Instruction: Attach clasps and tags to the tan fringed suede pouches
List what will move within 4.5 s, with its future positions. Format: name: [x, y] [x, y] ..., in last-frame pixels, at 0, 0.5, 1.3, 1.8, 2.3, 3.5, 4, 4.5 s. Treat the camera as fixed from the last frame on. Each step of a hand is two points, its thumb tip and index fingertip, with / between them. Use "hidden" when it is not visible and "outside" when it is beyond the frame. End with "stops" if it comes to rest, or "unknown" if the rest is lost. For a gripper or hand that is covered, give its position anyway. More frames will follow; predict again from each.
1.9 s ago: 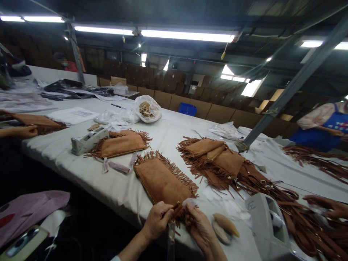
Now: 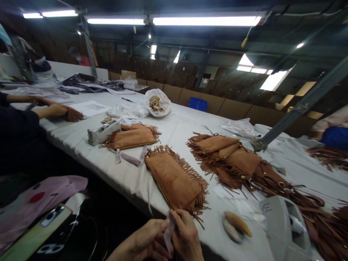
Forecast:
white tissue paper strip: [169, 233] [167, 236] [167, 233] [168, 231] [175, 223] [165, 217] [163, 224] [165, 214]
left hand: [167, 217]/[172, 230] [174, 224]/[170, 232] [172, 221]/[169, 225] [175, 208]/[170, 220] [174, 212]/[169, 223] [170, 218]/[168, 221] [170, 212]/[164, 215] [166, 212]/[164, 226]
right hand: [176, 222]/[169, 211] [183, 218]/[176, 210] [179, 217]/[170, 210] [183, 218]/[174, 208] [187, 221]/[183, 219] [170, 211]/[170, 227] [168, 209]/[170, 224] [167, 209]/[168, 223]

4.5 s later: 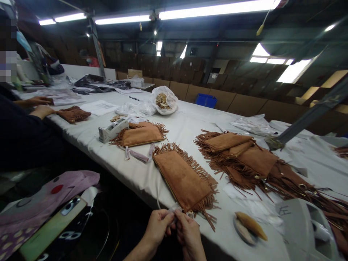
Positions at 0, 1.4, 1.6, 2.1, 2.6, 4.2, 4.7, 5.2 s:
white tissue paper strip: [174, 212] [179, 211] [178, 211] [172, 220] [178, 212] hidden [179, 217] [177, 217]
piece of clear tape: hidden hidden hidden hidden hidden outside outside [249, 249]
left hand: [176, 209]/[174, 224] [174, 217]/[181, 209] [174, 216]/[182, 214] [159, 213]/[163, 209] [180, 209]/[176, 224] unknown

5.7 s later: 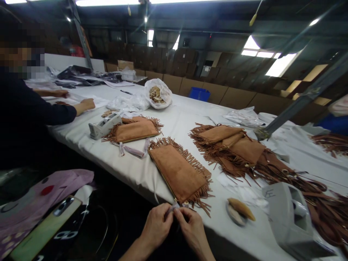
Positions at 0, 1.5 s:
right hand: [175, 207]/[173, 216] [175, 211]/[182, 196]

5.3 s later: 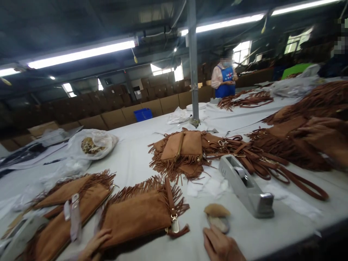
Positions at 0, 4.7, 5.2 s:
tan fringed suede pouch with strap: [139, 214] [169, 204] [169, 204]

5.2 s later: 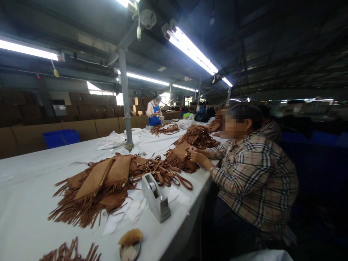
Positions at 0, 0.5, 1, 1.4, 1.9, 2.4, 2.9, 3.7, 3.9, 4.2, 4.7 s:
tan fringed suede pouch with strap: [72, 254] outside outside outside outside outside outside outside outside outside outside

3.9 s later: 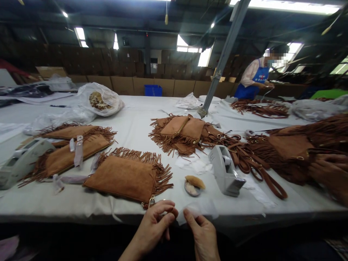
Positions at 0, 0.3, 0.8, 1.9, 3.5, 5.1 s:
white tissue paper strip: [192, 212] [190, 216] [195, 214] [188, 220] [139, 255] outside
left hand: [175, 212]/[178, 217] [177, 211]/[178, 220] [176, 221]/[176, 210] [173, 222]/[173, 196] [131, 185]/[127, 196] outside
right hand: [184, 209]/[183, 214] [180, 215]/[177, 217] [187, 208]/[185, 215] [177, 224]/[176, 215] [137, 249]/[132, 254] [123, 216]/[124, 226]

